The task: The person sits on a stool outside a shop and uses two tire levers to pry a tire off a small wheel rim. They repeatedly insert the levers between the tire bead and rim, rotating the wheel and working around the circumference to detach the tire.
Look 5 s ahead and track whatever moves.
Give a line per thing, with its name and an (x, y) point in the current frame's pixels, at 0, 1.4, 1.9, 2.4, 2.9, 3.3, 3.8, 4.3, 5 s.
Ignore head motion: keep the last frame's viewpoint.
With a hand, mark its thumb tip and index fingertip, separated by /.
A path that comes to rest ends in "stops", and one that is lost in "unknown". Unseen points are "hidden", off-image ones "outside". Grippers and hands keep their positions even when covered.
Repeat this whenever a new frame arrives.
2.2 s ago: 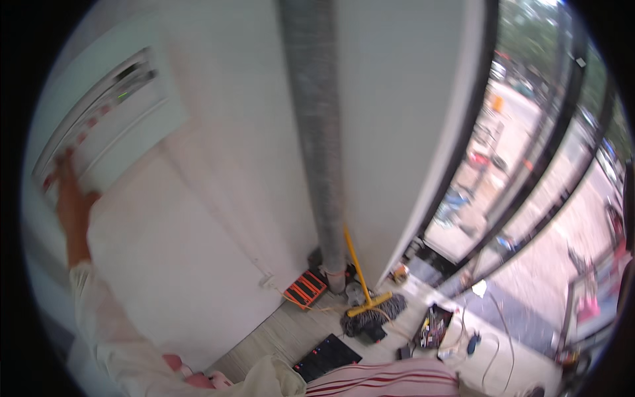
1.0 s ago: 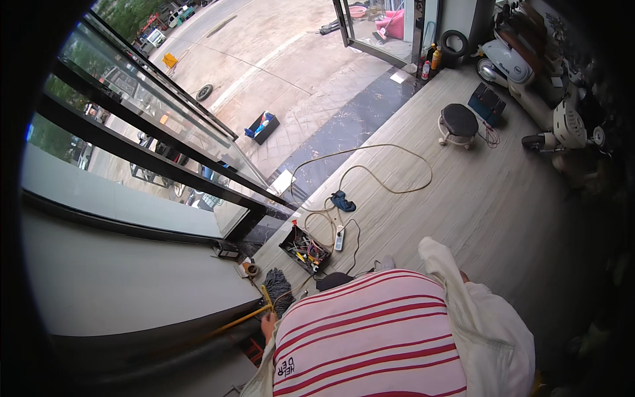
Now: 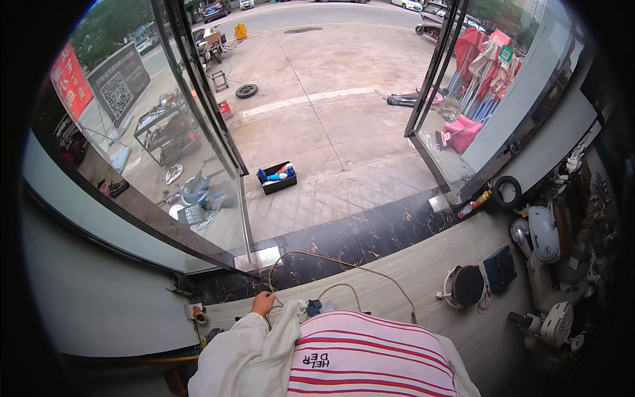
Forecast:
shiny steel tire lever: hidden (406, 132) (353, 108) (316, 94) (282, 74) (263, 64) (256, 70) (251, 77) (219, 80)
darker steel tire lever: hidden (407, 131) (353, 107) (316, 94) (282, 74) (263, 63) (257, 70) (251, 77) (219, 80)
left hand: (273, 296)/(272, 296) (288, 213)/(286, 218) (279, 166)/(278, 172) (264, 138)/(263, 143) (241, 99)/(240, 103) (233, 106)/(234, 110) (210, 78)/(209, 81) (204, 76)/(203, 79) (223, 69)/(223, 70)

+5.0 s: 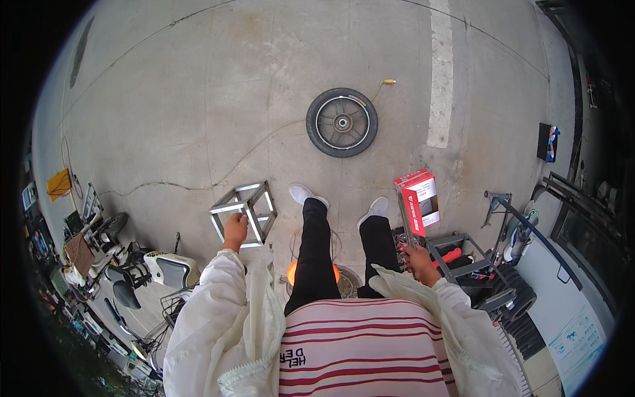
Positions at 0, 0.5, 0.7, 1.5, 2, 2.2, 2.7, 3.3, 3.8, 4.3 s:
small spoked wheel with black tire: (341, 122) (341, 122) (341, 122) (340, 177) (333, 217) (326, 216) (323, 217) (323, 202) (330, 203) (331, 199)
shiny steel tire lever: (406, 228) (381, 216) (386, 208) (390, 216) (379, 221) (365, 224) (352, 249) (345, 248) (344, 238) (348, 233)
darker steel tire lever: (408, 228) (383, 215) (388, 207) (395, 215) (384, 220) (372, 223) (357, 249) (362, 247) (361, 236) (360, 227)
left hand: (245, 215)/(244, 215) (312, 163)/(306, 163) (313, 149)/(305, 153) (337, 191)/(327, 181) (323, 233)/(325, 224) (316, 231)/(317, 222) (319, 232)/(323, 223) (317, 214)/(311, 200) (320, 216)/(315, 208) (324, 213)/(320, 204)
right hand: (404, 244)/(405, 252) (376, 225)/(375, 233) (379, 217)/(376, 224) (385, 218)/(379, 222) (367, 233)/(365, 231) (357, 236)/(356, 235) (345, 263)/(348, 258) (348, 261)/(353, 260) (348, 247)/(355, 248) (356, 242)/(364, 243)

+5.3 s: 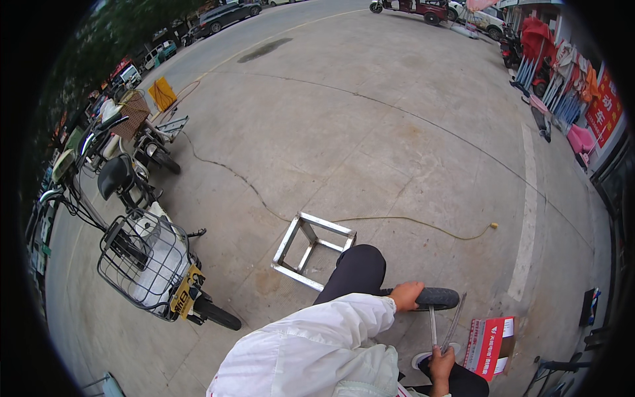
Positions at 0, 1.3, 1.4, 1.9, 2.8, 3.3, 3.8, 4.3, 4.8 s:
shiny steel tire lever: (435, 335) (429, 330) (420, 329) (413, 323) (404, 316) (418, 339) (417, 344) (423, 341) (411, 337)
darker steel tire lever: (451, 327) (449, 326) (438, 330) (430, 326) (417, 323) (437, 337) (452, 339) (451, 340) (429, 337)
left hand: (417, 304)/(420, 290) (411, 303)/(413, 287) (405, 302)/(408, 285) (403, 297)/(404, 279) (415, 300)/(417, 277) (416, 317)/(420, 298) (412, 316)/(418, 299) (409, 303)/(413, 284) (407, 312)/(411, 294)
right hand: (435, 346)/(440, 352) (431, 346)/(439, 351) (423, 344)/(430, 350) (417, 333)/(421, 337) (408, 328)/(410, 327) (428, 337)/(426, 341) (430, 348)/(425, 357) (431, 360)/(433, 371) (411, 351)/(411, 359)

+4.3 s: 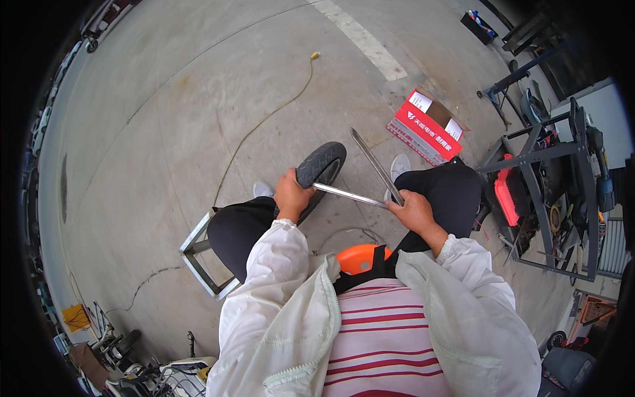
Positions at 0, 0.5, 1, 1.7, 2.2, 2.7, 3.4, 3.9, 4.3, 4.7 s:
small spoked wheel with black tire: (315, 179) (318, 181) (332, 178) (325, 175) (320, 172) (319, 173) (321, 175) (321, 176) (320, 174) (315, 165)
shiny steel tire lever: (361, 198) (355, 204) (366, 204) (331, 191) (303, 191) (305, 194) (307, 196) (308, 198) (308, 196) (302, 178)
darker steel tire lever: (380, 171) (367, 186) (381, 178) (344, 180) (368, 190) (369, 194) (398, 202) (380, 221) (394, 207) (399, 202)
left hand: (314, 190)/(298, 175) (322, 196)/(306, 182) (334, 185)/(317, 172) (341, 196)/(345, 195) (305, 190)/(311, 195) (308, 195)/(311, 201) (309, 197)/(313, 203) (310, 199)/(314, 204) (310, 197)/(313, 203) (305, 177)/(305, 183)
right hand: (388, 202)/(403, 205) (369, 211)/(380, 214) (381, 209)/(387, 214) (341, 211)/(343, 216) (373, 215)/(378, 208) (377, 218)/(381, 205) (376, 215)/(370, 212) (382, 209)/(371, 193) (392, 196)/(386, 178) (390, 189)/(385, 184)

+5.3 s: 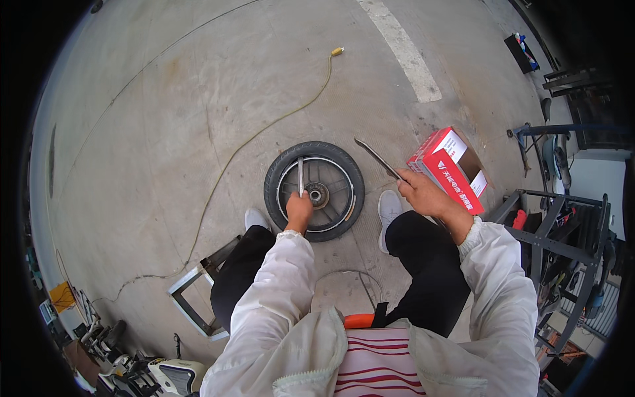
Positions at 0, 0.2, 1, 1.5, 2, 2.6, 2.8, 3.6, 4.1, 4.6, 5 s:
small spoked wheel with black tire: (315, 193) (315, 190) (325, 179) (323, 180) (319, 181) (317, 185) (317, 187) stops
shiny steel tire lever: (301, 193) (306, 191) (303, 153) (301, 183) (304, 187) (306, 190) (306, 199) (305, 202) (304, 193) stops
darker steel tire lever: (395, 174) (386, 147) (367, 132) (365, 146) (360, 158) (349, 185) (340, 184) (379, 167) (383, 157) (373, 152) (373, 153)
left hand: (306, 191)/(302, 196) (310, 194)/(306, 199) (311, 155)/(311, 157) (310, 182)/(301, 175) (313, 175)/(304, 181) (311, 173)/(302, 182) (304, 174)/(296, 185) (301, 173)/(296, 185) (307, 174)/(300, 185) stops
right hand: (398, 183)/(394, 173) (378, 150)/(380, 146) (358, 140)/(359, 138) (352, 154)/(351, 152) (369, 168)/(373, 171) (355, 199)/(359, 199) (349, 199)/(352, 195) (397, 172)/(392, 165) (394, 154)/(398, 154) (385, 144)/(389, 146) (385, 147)/(392, 149)

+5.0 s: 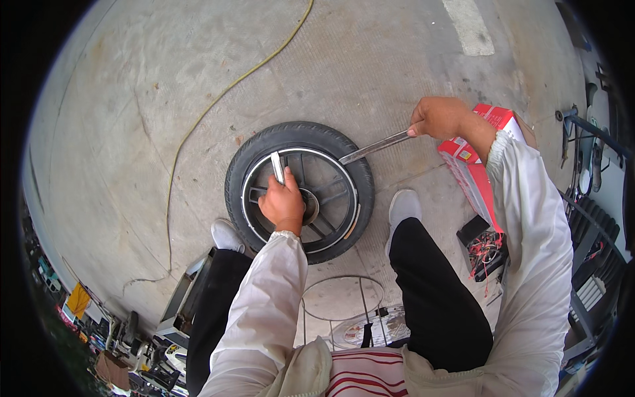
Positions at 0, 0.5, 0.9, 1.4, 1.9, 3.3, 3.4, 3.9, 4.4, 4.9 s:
shiny steel tire lever: (285, 195) (286, 195) (286, 194) (291, 196) (295, 197) (297, 204) stops
darker steel tire lever: (390, 141) (377, 208) (371, 219) (381, 189) (344, 216) (414, 174) (414, 172) (379, 155) (429, 161) (415, 132)
left hand: (288, 169)/(280, 181) (290, 169)/(283, 181) (291, 168)/(284, 181) (309, 177)/(275, 173) (306, 173)/(278, 172) stops
right hand: (412, 135)/(422, 136) (392, 223)/(387, 238) (375, 239)/(376, 246) (371, 181)/(376, 205) (340, 224)/(345, 237) (444, 182)/(454, 179) (441, 177)/(452, 177) (365, 157)/(382, 150) (414, 165)/(435, 160) (400, 143)/(420, 137)

